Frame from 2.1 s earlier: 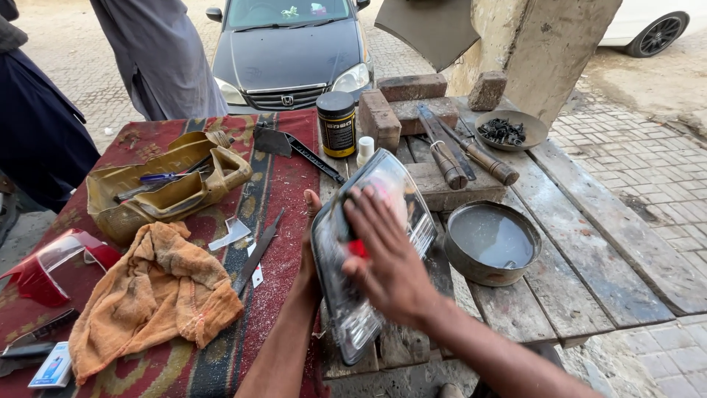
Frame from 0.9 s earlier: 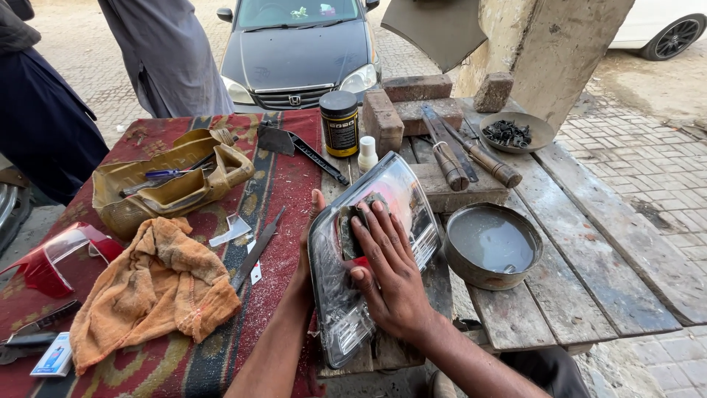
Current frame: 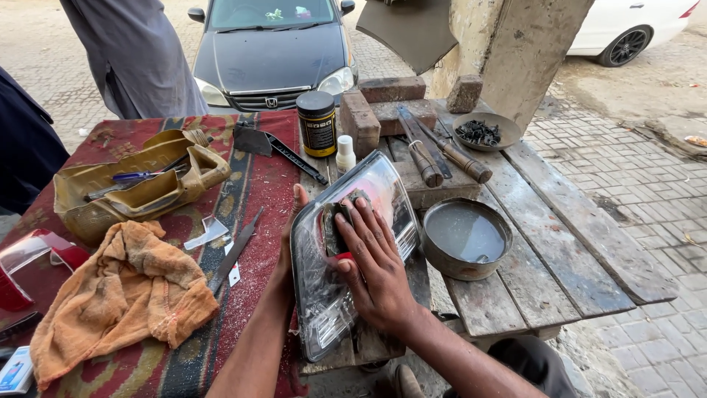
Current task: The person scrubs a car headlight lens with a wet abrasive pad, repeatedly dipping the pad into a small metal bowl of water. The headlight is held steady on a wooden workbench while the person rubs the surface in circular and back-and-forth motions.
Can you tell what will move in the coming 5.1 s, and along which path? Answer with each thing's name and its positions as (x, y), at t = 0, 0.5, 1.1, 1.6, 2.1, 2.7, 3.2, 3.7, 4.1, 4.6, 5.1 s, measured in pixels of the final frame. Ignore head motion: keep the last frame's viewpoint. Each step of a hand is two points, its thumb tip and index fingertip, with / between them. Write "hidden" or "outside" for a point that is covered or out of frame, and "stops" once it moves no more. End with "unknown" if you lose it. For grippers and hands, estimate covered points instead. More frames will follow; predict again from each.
clear car light with red center: (349, 252) (354, 249) (350, 237) stops
dark sandpaper piece: (336, 226) (328, 228) (310, 226) (304, 227) (338, 191) (320, 225) (321, 198) (330, 207) (302, 240) (311, 221) (333, 201)
left hand: (296, 190)/(357, 193) (295, 189)/(356, 191) (292, 196)/(338, 196) (292, 194)/(331, 194) (304, 163)/(342, 179) (306, 183)/(321, 203) (315, 190)/(335, 169) (304, 196)/(323, 173) (299, 191)/(320, 176) (309, 196)/(325, 197) (321, 178)/(342, 194)
right hand: (345, 263)/(339, 218) (343, 273)/(334, 217) (316, 272)/(303, 225) (317, 271)/(303, 219) (336, 226)/(335, 180) (329, 251)/(313, 210) (328, 230)/(323, 183) (338, 228)/(327, 190) (316, 287)/(300, 234) (316, 251)/(305, 201) (343, 233)/(330, 186)

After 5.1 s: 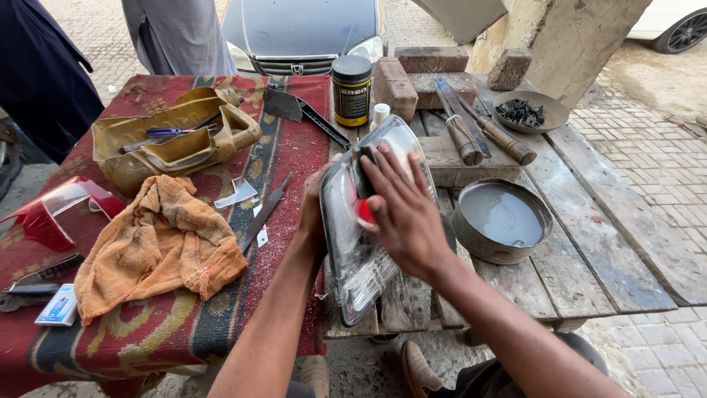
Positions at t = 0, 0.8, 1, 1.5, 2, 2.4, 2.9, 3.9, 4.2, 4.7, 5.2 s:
clear car light with red center: (371, 217) (371, 223) (374, 219) (374, 219) (373, 222) (372, 224) (370, 223) (365, 232) (368, 229) (363, 234) (361, 232)
dark sandpaper piece: (362, 175) (361, 170) (331, 192) (315, 212) (335, 208) (340, 195) (323, 228) (344, 178) (337, 168) (332, 178) (336, 207)
left hand: (350, 150)/(371, 169) (354, 164)/(370, 172) (346, 188)/(355, 192) (353, 168)/(369, 181) (340, 165)/(356, 177) (340, 182)/(352, 190) (345, 157)/(363, 159) (336, 157)/(356, 153) (336, 157)/(355, 153) (326, 157)/(348, 149) (326, 157)/(349, 147)
right hand: (371, 210)/(360, 159) (374, 196)/(361, 156) (346, 237)/(329, 195) (329, 254)/(311, 213) (344, 255)/(328, 203) (348, 230)/(336, 187) (332, 277)/(314, 232) (353, 206)/(343, 167) (340, 195)/(335, 157) (344, 208)/(333, 164) (344, 246)/(339, 194)

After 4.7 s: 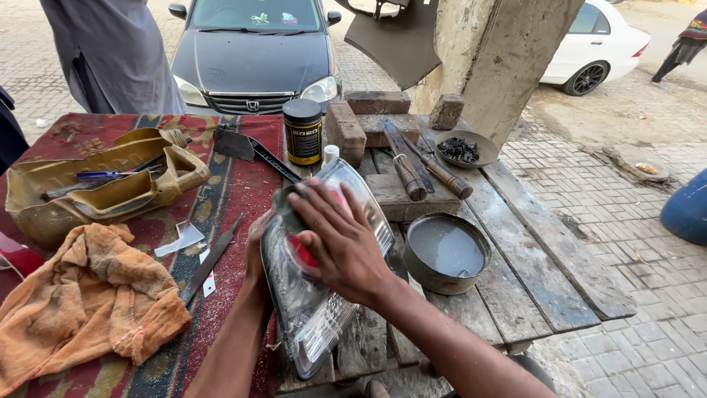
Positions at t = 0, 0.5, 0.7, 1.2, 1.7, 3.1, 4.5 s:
clear car light with red center: (323, 263) (320, 261) (333, 250) (329, 249) (331, 249) (334, 260) (344, 259)
dark sandpaper piece: (289, 210) (294, 238) (294, 252) (311, 234) (328, 216) (358, 255) (366, 256)
left hand: (284, 191)/(305, 183) (284, 191)/(307, 181) (283, 192)/(306, 189) (296, 207)/(311, 210) (308, 198)/(314, 185) (298, 201)/(300, 223) (302, 201)/(322, 212)
right hand: (302, 239)/(290, 197) (303, 276)/(298, 225) (295, 316)/(284, 256) (322, 268)/(304, 225) (331, 250)/(322, 207) (353, 272)/(362, 236) (281, 313)/(285, 241)

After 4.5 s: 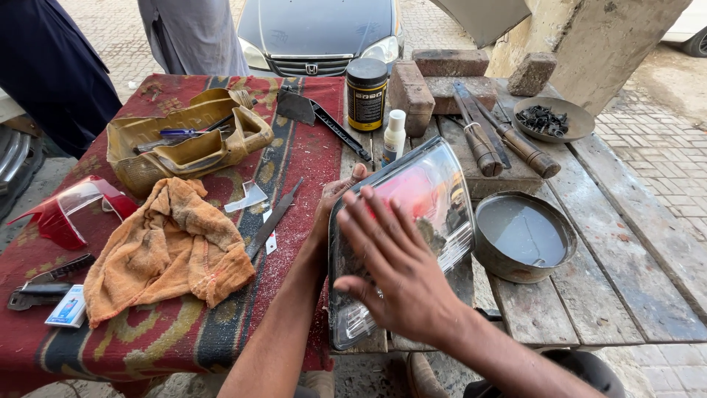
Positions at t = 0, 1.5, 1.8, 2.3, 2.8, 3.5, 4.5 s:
dark sandpaper piece: (426, 239) (439, 256) (458, 244) (469, 241) (476, 226) (508, 225) (546, 196)
left hand: (358, 172)/(378, 185) (362, 170)/(387, 182) (364, 166)/(380, 196) (363, 170)/(400, 177) (345, 168)/(407, 173) (325, 195)/(393, 174) (349, 204)/(392, 179)
right hand: (333, 287)/(341, 215) (451, 263)/(450, 253) (469, 251)/(471, 231) (483, 246)/(480, 230) (493, 231)/(489, 214) (516, 229)/(506, 224) (560, 192)/(557, 175)

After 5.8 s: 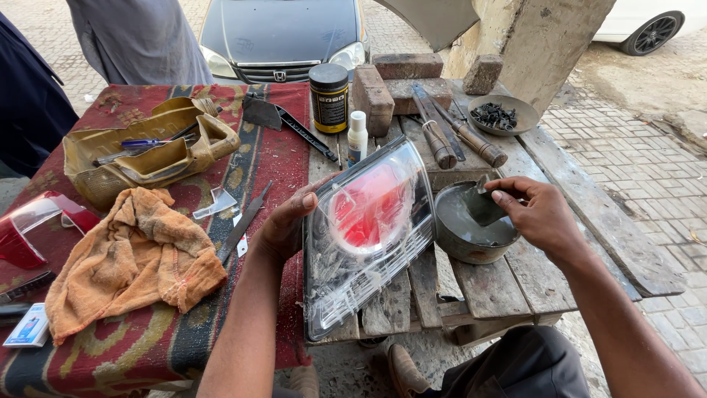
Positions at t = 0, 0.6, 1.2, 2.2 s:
dark sandpaper piece: (484, 203) (505, 196) (479, 206) (505, 204)
right hand: (492, 197)/(485, 187) (526, 174)/(510, 166) (472, 218)/(462, 195) (502, 210)/(503, 179)

